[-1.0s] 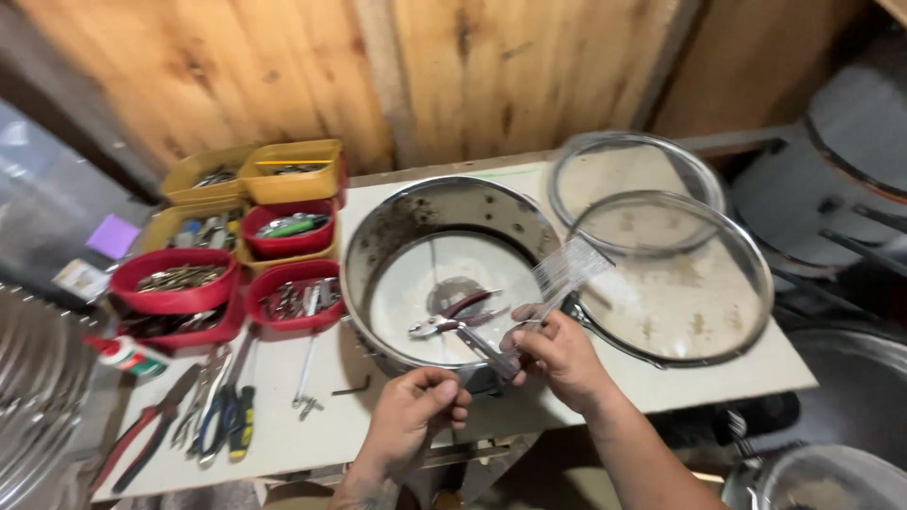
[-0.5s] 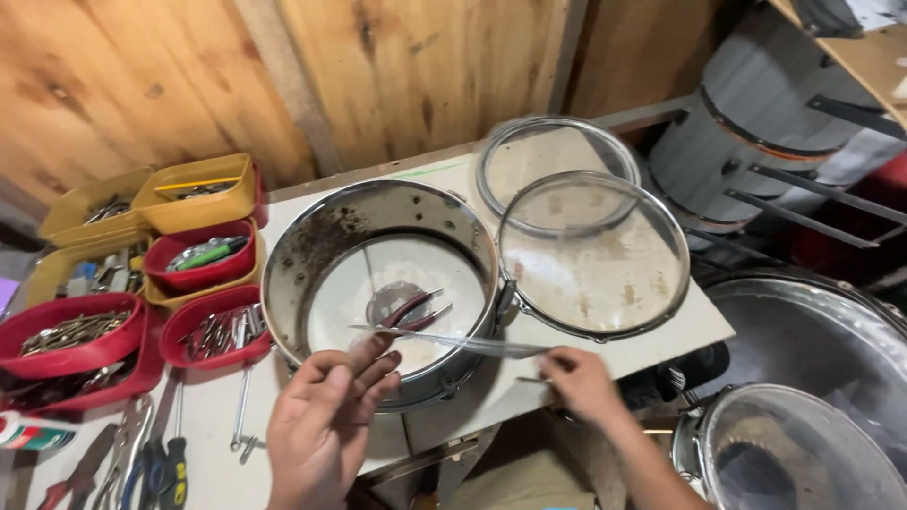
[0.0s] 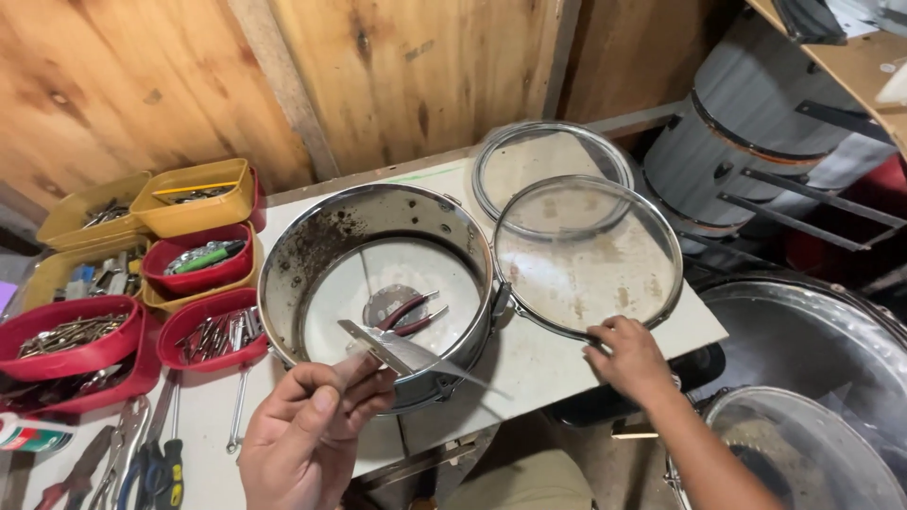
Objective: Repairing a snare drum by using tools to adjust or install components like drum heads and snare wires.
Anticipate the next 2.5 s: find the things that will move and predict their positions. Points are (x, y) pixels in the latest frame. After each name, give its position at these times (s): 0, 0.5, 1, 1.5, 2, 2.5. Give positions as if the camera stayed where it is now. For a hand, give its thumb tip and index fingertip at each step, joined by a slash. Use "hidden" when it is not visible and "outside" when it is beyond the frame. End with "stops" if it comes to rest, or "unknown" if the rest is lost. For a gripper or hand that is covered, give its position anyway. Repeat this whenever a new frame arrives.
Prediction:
snare wires strip: (418, 360) (389, 367) (380, 373) (277, 422) (109, 230) (328, 296)
chrome drum hoop: (587, 258) (591, 255) (601, 238) (514, 214) (382, 272) (374, 284)
left hand: (327, 393)/(338, 386) (281, 412)/(295, 399) (272, 426)/(286, 419) outside outside (272, 275)/(269, 271)
right hand: (585, 349)/(590, 328) (573, 324)/(576, 320) (594, 295)/(599, 276) (530, 301)/(533, 280) (424, 360)/(421, 338) (414, 345)/(405, 309)

